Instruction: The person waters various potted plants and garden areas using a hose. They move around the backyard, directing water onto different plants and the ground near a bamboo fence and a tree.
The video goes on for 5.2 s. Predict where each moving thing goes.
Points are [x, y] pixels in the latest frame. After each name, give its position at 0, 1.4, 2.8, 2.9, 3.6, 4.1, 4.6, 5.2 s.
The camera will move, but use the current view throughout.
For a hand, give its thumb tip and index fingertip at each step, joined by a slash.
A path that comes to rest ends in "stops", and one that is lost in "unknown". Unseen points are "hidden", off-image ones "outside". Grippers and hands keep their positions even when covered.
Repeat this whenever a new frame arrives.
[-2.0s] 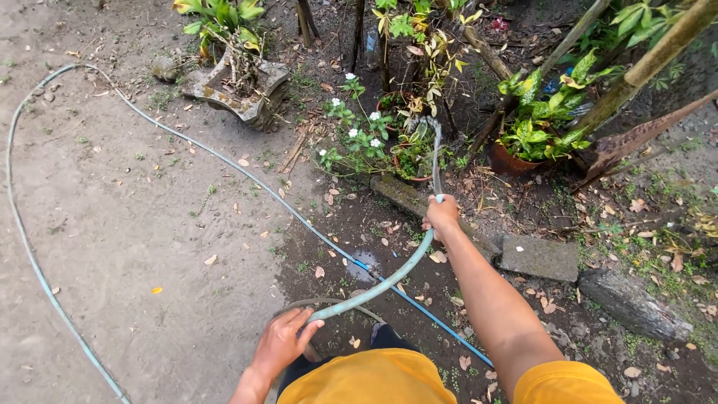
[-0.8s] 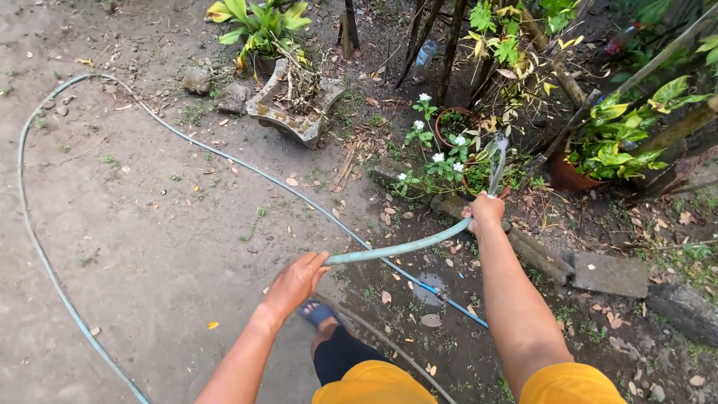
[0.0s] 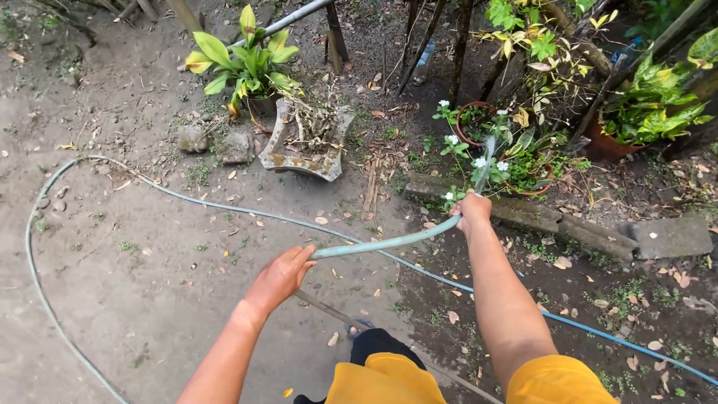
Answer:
light blue-green garden hose: [390, 242] [186, 180] [141, 128] [135, 124] [127, 123] [137, 150] [156, 183] [187, 193]
left hand: [312, 266]/[316, 251] [109, 196]/[111, 183] [110, 174]/[121, 168] [104, 167]/[116, 162] [98, 167]/[112, 163] [101, 179]/[115, 175] [114, 187]/[122, 186] [130, 186]/[142, 183]
right hand: [472, 192]/[462, 197] [257, 115]/[258, 121] [165, 38]/[176, 34] [162, 35]/[172, 32] [143, 38]/[154, 38] [170, 84]/[182, 81] [216, 149]/[227, 148] [270, 169]/[274, 167]

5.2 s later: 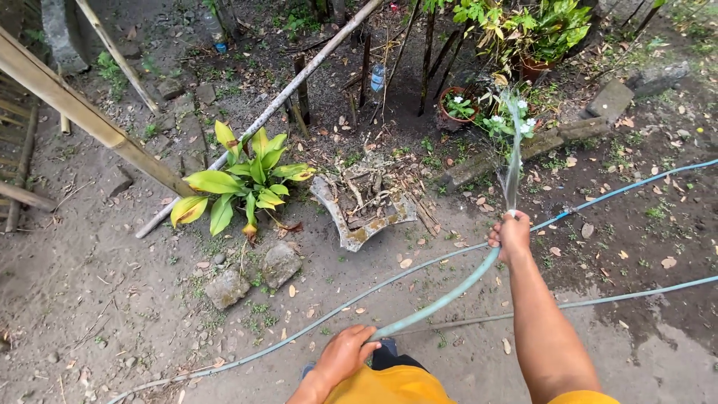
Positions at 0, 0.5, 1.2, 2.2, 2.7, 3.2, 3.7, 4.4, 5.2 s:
light blue-green garden hose: [448, 299] [377, 309] [302, 302] [310, 301] [311, 300] [312, 300] [315, 299] [324, 315] [318, 338]
left hand: [379, 345]/[376, 334] [328, 377]/[324, 360] [301, 397]/[294, 386] [304, 387]/[298, 380] [305, 384]/[299, 376] [305, 383]/[301, 379] [306, 383]/[300, 375] [309, 396]/[302, 384] outside
right hand: [507, 217]/[504, 214] [389, 210]/[386, 207] [269, 219]/[267, 214] [292, 206]/[291, 196] [293, 201]/[292, 191] [293, 200]/[293, 189] [298, 203]/[297, 192] [304, 221]/[305, 216] [290, 249]/[288, 247]

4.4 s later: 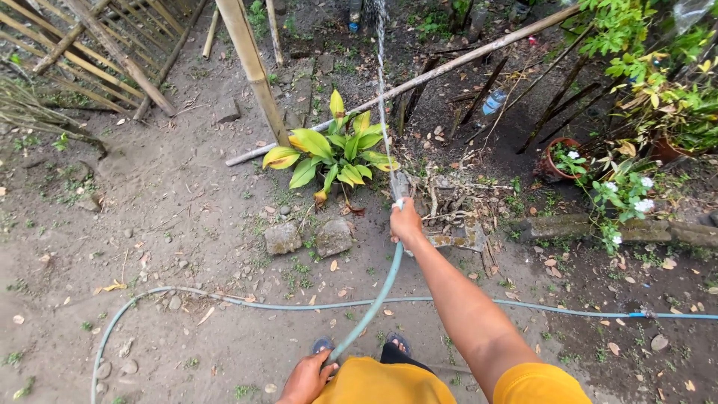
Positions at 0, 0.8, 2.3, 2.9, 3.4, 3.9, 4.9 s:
light blue-green garden hose: [379, 300] [366, 317] [368, 319] [368, 321] [369, 323] [369, 323] [373, 317]
left hand: [336, 365]/[331, 351] [327, 389]/[325, 385] [326, 391]/[324, 384] [324, 391]/[323, 381] [324, 390]/[322, 379] [323, 389]/[323, 378] [327, 382]/[326, 376]
right hand: [398, 207]/[398, 203] [373, 227]/[370, 225] [370, 234]/[368, 232] [370, 239]/[370, 236] [373, 243]/[372, 241] [373, 242]/[372, 241] [381, 232]/[380, 232]

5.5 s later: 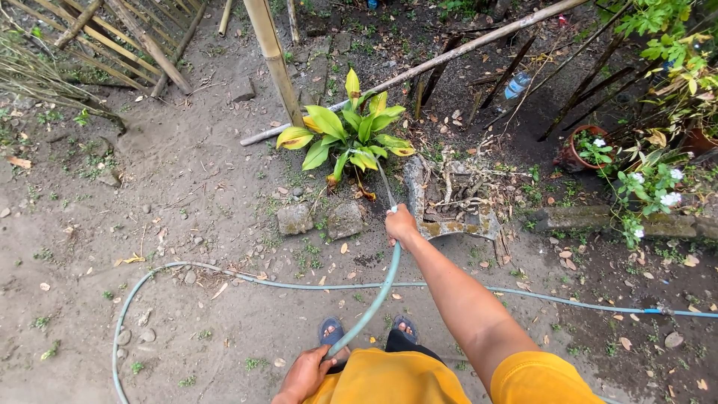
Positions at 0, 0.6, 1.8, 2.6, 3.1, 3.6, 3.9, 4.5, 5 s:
light blue-green garden hose: [379, 299] [387, 301] [420, 305] [418, 309] [427, 310] [426, 321] [433, 315] [443, 316] [448, 322]
left hand: [333, 360]/[333, 352] [335, 360]/[335, 351] [362, 347]/[361, 333] [359, 351]/[359, 342] [366, 346]/[366, 338] [363, 351]/[365, 342] [368, 346]/[370, 337] [374, 346]/[376, 341] [376, 346]/[378, 335]
right hand: [390, 214]/[390, 215] [407, 221]/[405, 219] [469, 229]/[469, 222] [452, 229]/[448, 224] [474, 233]/[472, 228] [460, 241]/[455, 240] [482, 242]/[480, 240] [484, 239]/[482, 235] [477, 241]/[472, 238]

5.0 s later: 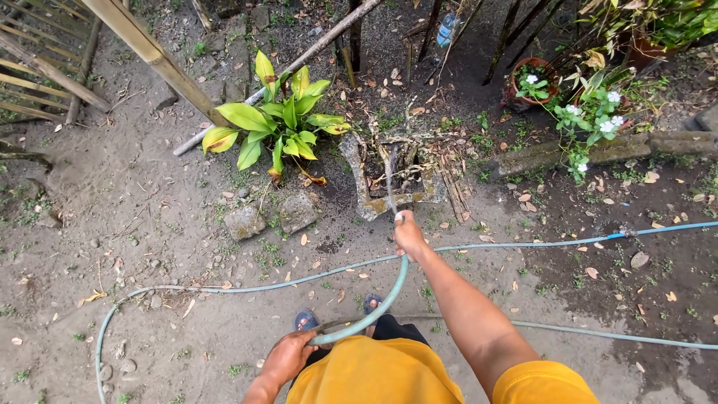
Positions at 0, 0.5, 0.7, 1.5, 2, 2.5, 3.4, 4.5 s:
light blue-green garden hose: [381, 309] [405, 303] [410, 302] [319, 340] [152, 360] [11, 366] outside outside
left hand: [315, 347]/[317, 335] [334, 332]/[335, 321] [338, 326]/[340, 313] [265, 386]/[269, 366] outside outside outside outside
right hand: [399, 220]/[394, 218] [447, 222]/[443, 219] [454, 216]/[449, 214] [323, 229]/[323, 222] outside outside outside outside

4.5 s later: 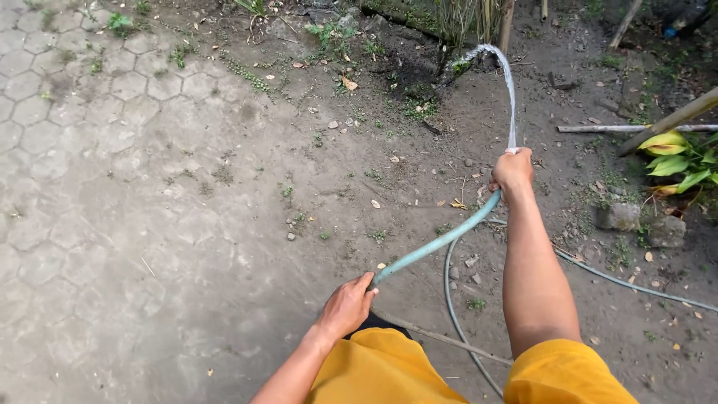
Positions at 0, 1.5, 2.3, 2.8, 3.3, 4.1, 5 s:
light blue-green garden hose: [442, 241] [84, 141] outside outside outside outside outside
left hand: [374, 291]/[375, 276] outside outside outside outside outside outside
right hand: [510, 160]/[508, 157] [215, 108]/[227, 113] [42, 63]/[44, 69] outside/[35, 4] outside outside outside

